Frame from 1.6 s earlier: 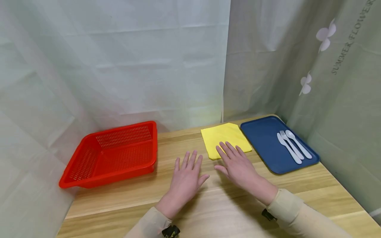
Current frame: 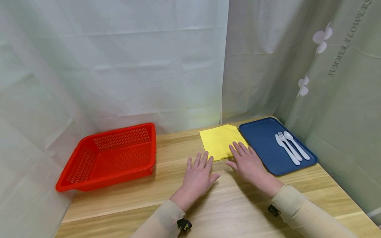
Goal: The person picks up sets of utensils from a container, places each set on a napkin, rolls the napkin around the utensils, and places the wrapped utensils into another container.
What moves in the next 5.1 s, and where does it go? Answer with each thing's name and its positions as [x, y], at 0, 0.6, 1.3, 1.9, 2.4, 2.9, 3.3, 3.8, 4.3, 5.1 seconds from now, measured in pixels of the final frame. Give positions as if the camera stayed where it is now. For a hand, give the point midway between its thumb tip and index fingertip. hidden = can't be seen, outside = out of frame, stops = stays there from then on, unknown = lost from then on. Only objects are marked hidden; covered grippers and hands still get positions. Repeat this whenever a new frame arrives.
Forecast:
yellow napkin: [224, 142] [224, 142] [224, 142] [224, 142] [224, 142] [223, 144] [223, 146] [222, 147] [222, 149] [222, 152]
left hand: [209, 166] [212, 167] [213, 167] [213, 168] [211, 169] [210, 168] [208, 171] [206, 172] [202, 172] [198, 172]
right hand: [223, 155] [226, 155] [227, 156] [227, 158] [227, 159] [226, 163] [226, 166] [225, 168] [224, 171] [222, 177]

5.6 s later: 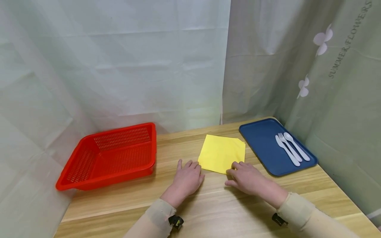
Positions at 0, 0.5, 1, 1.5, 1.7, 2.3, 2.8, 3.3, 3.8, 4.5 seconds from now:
yellow napkin: [221, 154] [221, 156] [221, 159] [220, 162] [220, 164] [219, 166] [219, 168] [218, 168] [215, 169] [209, 172]
left hand: [196, 172] [193, 173] [190, 173] [189, 173] [188, 173] [186, 173] [197, 169] [198, 174] [196, 175] [196, 177]
right hand: [221, 182] [219, 185] [216, 190] [212, 193] [211, 194] [207, 197] [215, 175] [219, 175] unknown

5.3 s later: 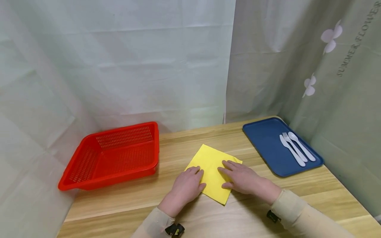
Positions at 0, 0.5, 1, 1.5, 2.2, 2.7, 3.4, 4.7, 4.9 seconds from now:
right hand: [214, 178] [215, 177] [214, 177] [216, 177] [225, 166] [236, 158] [248, 153] [268, 150] [271, 150]

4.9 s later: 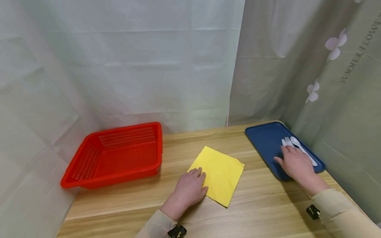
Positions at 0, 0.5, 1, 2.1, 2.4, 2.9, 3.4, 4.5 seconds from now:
white plastic knife: [285, 143] [285, 143] [285, 143] [290, 154] [288, 155] [286, 155] [285, 155] [276, 157]
right hand: [273, 154] [280, 156] [285, 158] [288, 162] [288, 161] [288, 160] [286, 160] [276, 159]

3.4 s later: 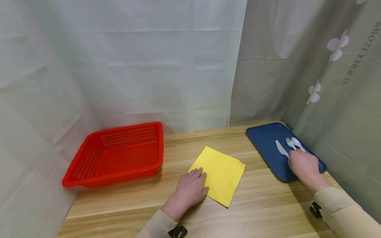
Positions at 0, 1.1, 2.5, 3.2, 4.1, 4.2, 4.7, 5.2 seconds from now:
white plastic knife: [288, 155] [280, 154] [257, 157] [250, 158] [239, 159] [238, 159] [230, 161] [225, 161]
right hand: [288, 161] [277, 159] [252, 160] [246, 162] [235, 163] [233, 163] [226, 165] [221, 165]

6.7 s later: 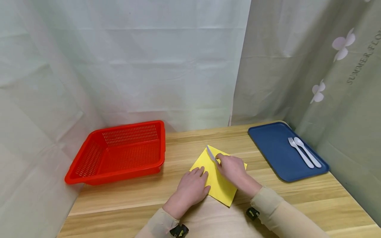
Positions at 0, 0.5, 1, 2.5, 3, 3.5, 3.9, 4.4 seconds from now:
right hand: [211, 162] [211, 162] [212, 163] [210, 176] stops

